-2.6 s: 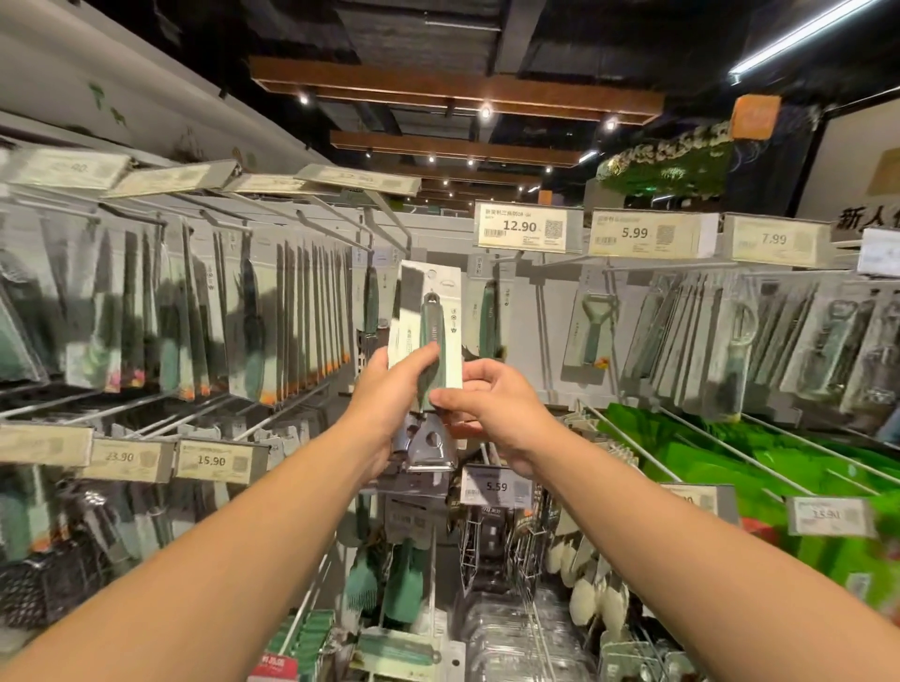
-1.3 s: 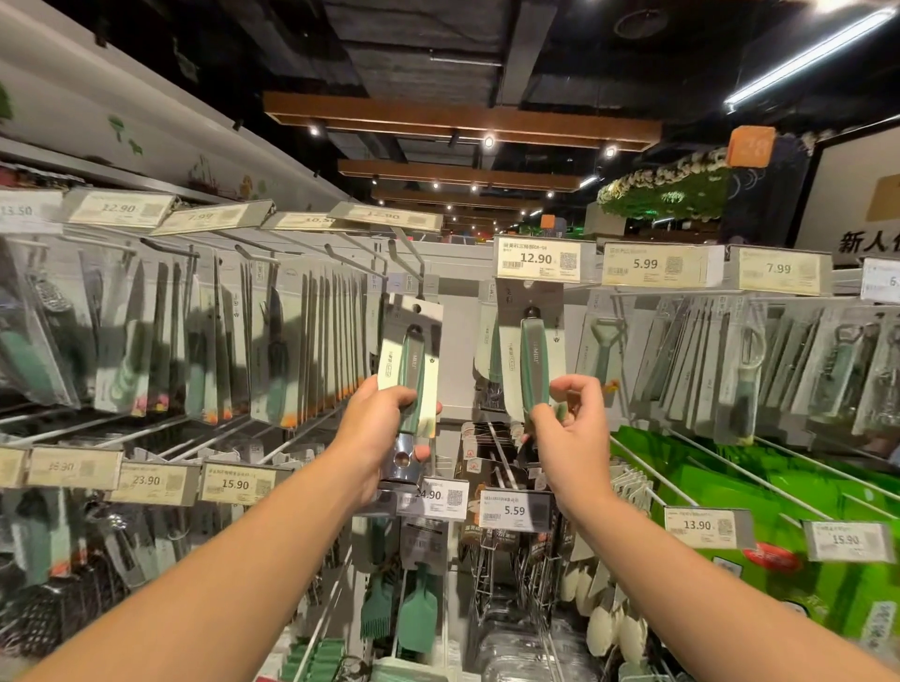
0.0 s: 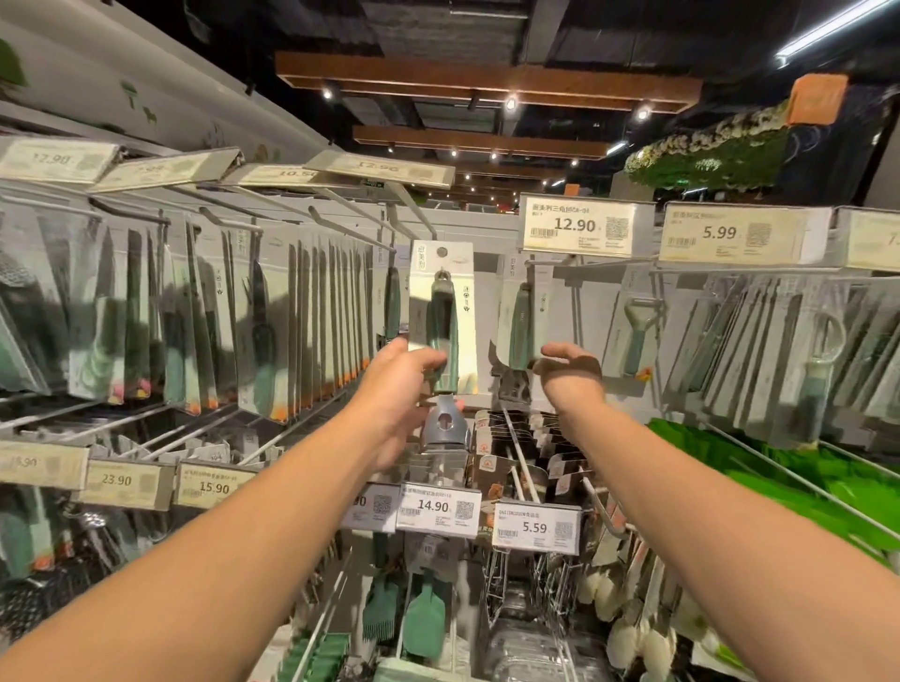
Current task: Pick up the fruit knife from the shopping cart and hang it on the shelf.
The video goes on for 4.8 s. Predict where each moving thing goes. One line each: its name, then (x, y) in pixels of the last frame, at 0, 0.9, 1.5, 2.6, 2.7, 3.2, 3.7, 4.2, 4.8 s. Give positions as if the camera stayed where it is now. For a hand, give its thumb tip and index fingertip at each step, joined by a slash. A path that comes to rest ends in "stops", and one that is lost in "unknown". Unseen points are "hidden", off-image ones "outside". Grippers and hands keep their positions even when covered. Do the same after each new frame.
green fruit peeler on card: (443, 337) (538, 365) (564, 366) (517, 327) (517, 327) (517, 327) hidden hidden hidden
left hand: (445, 360)/(442, 359) (427, 400)/(442, 383) (443, 412)/(447, 410) (447, 402)/(451, 404) (447, 413)/(453, 417) (332, 516)/(300, 471) unknown
right hand: (540, 364)/(537, 348) (556, 415)/(554, 403) (578, 402)/(599, 377) (551, 395)/(553, 377) (541, 410)/(546, 395) (367, 516)/(349, 465) unknown

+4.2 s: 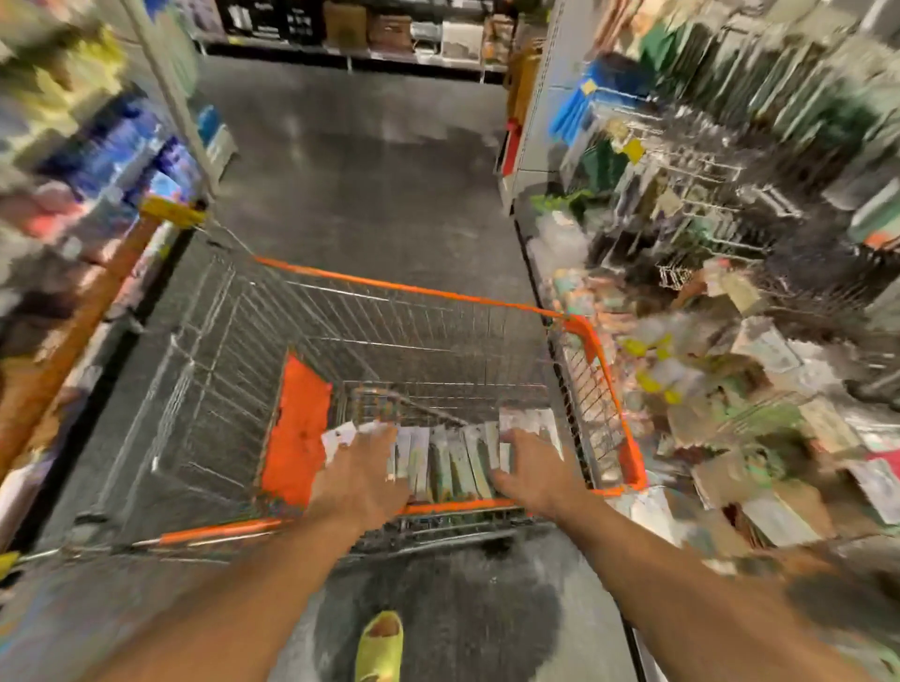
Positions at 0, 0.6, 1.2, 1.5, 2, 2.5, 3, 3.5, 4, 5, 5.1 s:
green fruit peeler on card: hidden hidden hidden hidden hidden hidden (499, 465) (496, 468) (498, 469) (508, 442) (514, 437)
left hand: (410, 472)/(395, 416) (491, 463)/(478, 433) (521, 474)/(515, 472) (512, 470)/(513, 467) (516, 464)/(510, 462) (514, 452)/(505, 462) (493, 467)/(489, 467) (489, 467)/(478, 464) (493, 469)/(473, 464) (503, 443)/(496, 439) (505, 439)/(508, 430)
right hand: (493, 469)/(505, 433) (523, 470)/(534, 446) (535, 461)/(554, 456) (524, 461)/(545, 450) (523, 452)/(547, 459) (510, 450)/(539, 450) (523, 463)/(544, 460) (531, 464)/(548, 464) (524, 459)/(546, 461) (515, 437)/(520, 437) (515, 436)/(516, 436)

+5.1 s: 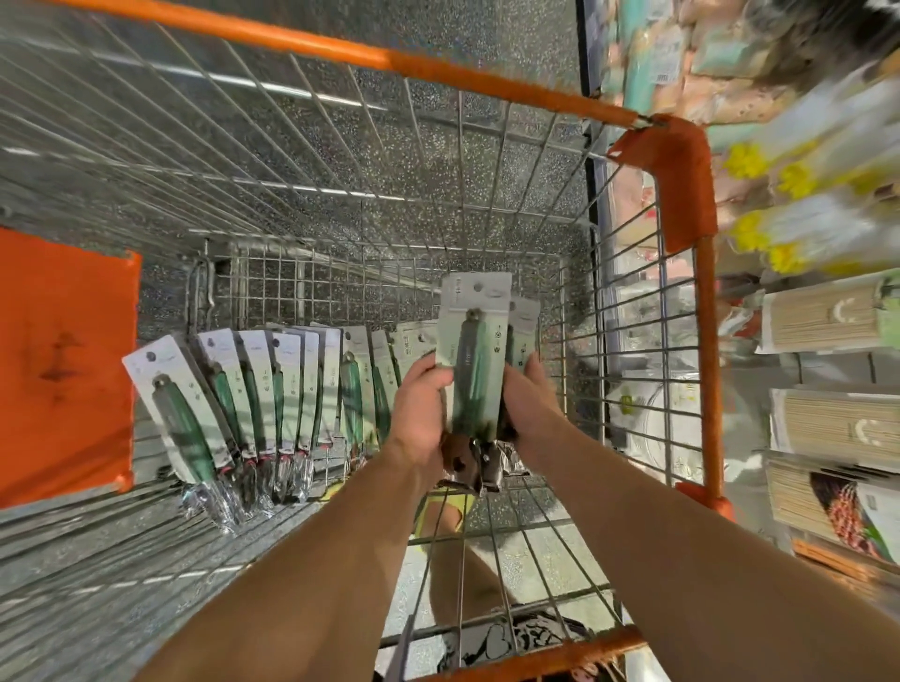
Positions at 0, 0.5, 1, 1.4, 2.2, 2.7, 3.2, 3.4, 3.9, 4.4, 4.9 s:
green fruit peeler on card: (517, 371) (506, 375) (690, 592) hidden hidden hidden hidden hidden hidden hidden hidden
green fruit peeler on card: (472, 371) (463, 349) (581, 414) hidden hidden hidden hidden hidden hidden hidden hidden
left hand: (455, 375)/(463, 357) (479, 369)/(495, 359) (690, 609)/(570, 426) unknown
right hand: (478, 361)/(484, 351) (464, 352)/(482, 360) (585, 424)/(586, 399) unknown

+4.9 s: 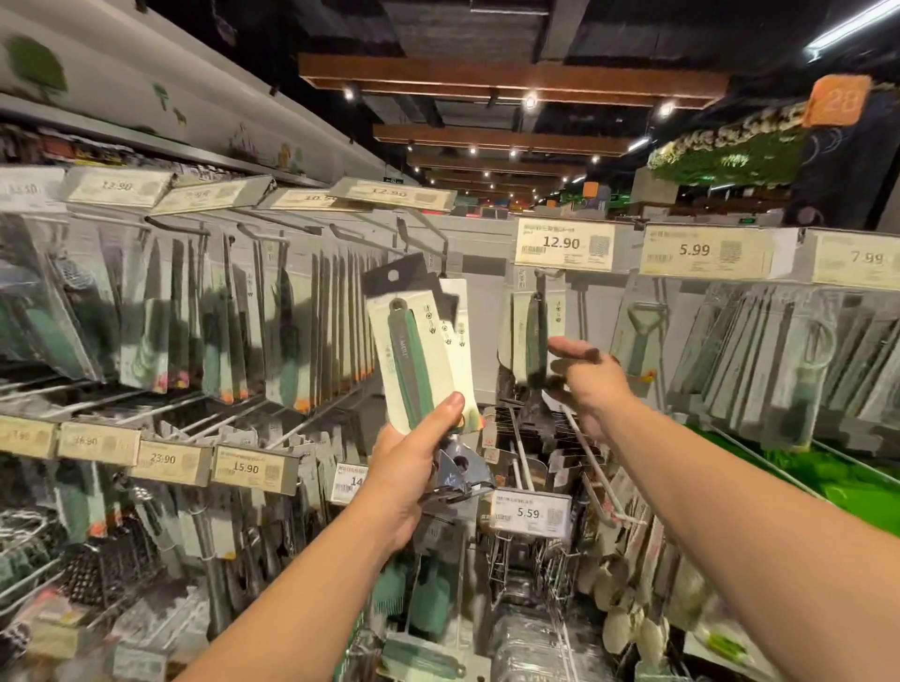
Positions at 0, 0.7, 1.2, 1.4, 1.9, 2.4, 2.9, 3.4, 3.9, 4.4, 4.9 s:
green fruit peeler on card: (412, 368) (449, 347) (482, 399) (506, 422) (573, 381) (561, 369) (550, 362) (532, 333) (532, 333) hidden hidden
green fruit peeler on card: (442, 354) (514, 328) (371, 481) (350, 523) (340, 492) (405, 444) (437, 404) (440, 376) (497, 407) (597, 467) (595, 439)
green fruit peeler on card: (460, 354) (486, 315) (410, 410) (425, 408) (419, 399) (432, 388) (441, 371) (433, 358) (449, 359) (438, 387) (436, 379)
left hand: (468, 391)/(443, 400) (507, 378)/(488, 374) (463, 402)/(455, 404) (452, 405)/(443, 400) (441, 415)/(437, 404) (454, 399)/(448, 387) (461, 370)/(449, 365) (477, 365)/(461, 360) (496, 400)/(478, 373) (449, 395)/(442, 391) (448, 393)/(422, 382)
right hand: (559, 372)/(544, 346) (456, 355)/(483, 344) (473, 405)/(491, 397) (504, 430)/(506, 415) (567, 395)/(579, 365) (559, 377)/(568, 339) (552, 371)/(564, 358) (551, 378)/(543, 349) (476, 378)/(482, 376) (553, 396)/(583, 354) (556, 362)/(578, 334)

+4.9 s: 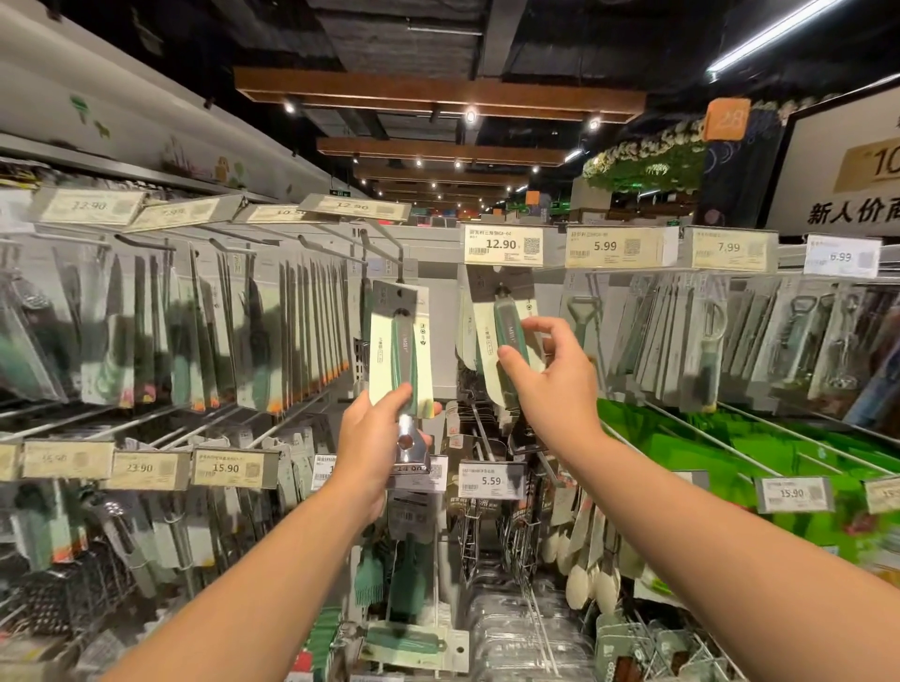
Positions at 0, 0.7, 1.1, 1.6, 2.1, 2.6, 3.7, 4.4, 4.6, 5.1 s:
green fruit peeler on card: (509, 345) (486, 331) (488, 314) (488, 314) (488, 314) hidden hidden hidden hidden hidden
green fruit peeler on card: (402, 368) (408, 350) (421, 340) (452, 352) (523, 356) (504, 344) (495, 339) hidden hidden hidden
left hand: (414, 377)/(389, 374) (414, 364)/(410, 372) (436, 357)/(421, 357) (464, 396)/(472, 391) (424, 403)/(414, 419) (438, 401)/(418, 420) (345, 390)/(326, 393) outside outside outside
right hand: (504, 343)/(520, 320) (499, 351)/(496, 321) (498, 347)/(496, 324) (441, 360)/(462, 333) (512, 365)/(535, 338) (500, 343)/(514, 323) (359, 385)/(354, 372) outside outside outside

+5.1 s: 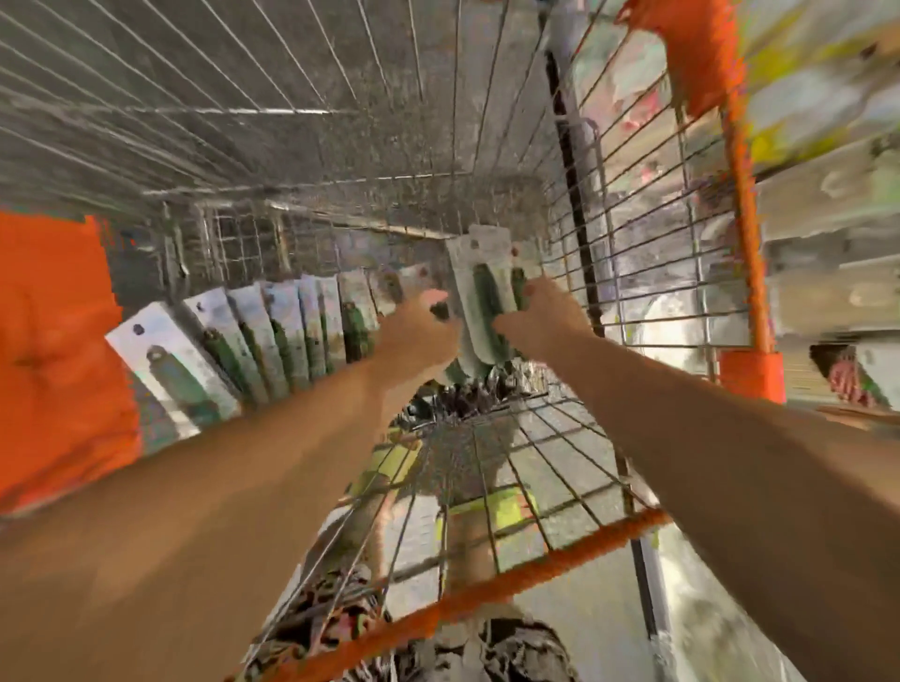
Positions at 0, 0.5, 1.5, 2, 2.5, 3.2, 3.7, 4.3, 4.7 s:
bunch of carded green fruit peelers: (488, 307) (491, 302) (503, 280) (494, 313) (502, 310) (506, 309) (503, 310) (525, 301) (493, 262)
left hand: (465, 315)/(445, 297) (470, 336)/(478, 319) (463, 319)/(484, 307) (464, 344)/(475, 331) (491, 344)/(501, 329) (491, 343)/(501, 326) (492, 342)/(514, 330) (509, 338)/(522, 332) (449, 266)/(457, 256)
right hand: (487, 325)/(517, 303) (463, 324)/(522, 314) (486, 295)/(499, 294) (476, 326)/(494, 315) (478, 317)/(504, 312) (484, 316)/(505, 310) (481, 313)/(506, 315) (502, 300)/(521, 299) (460, 274)/(480, 255)

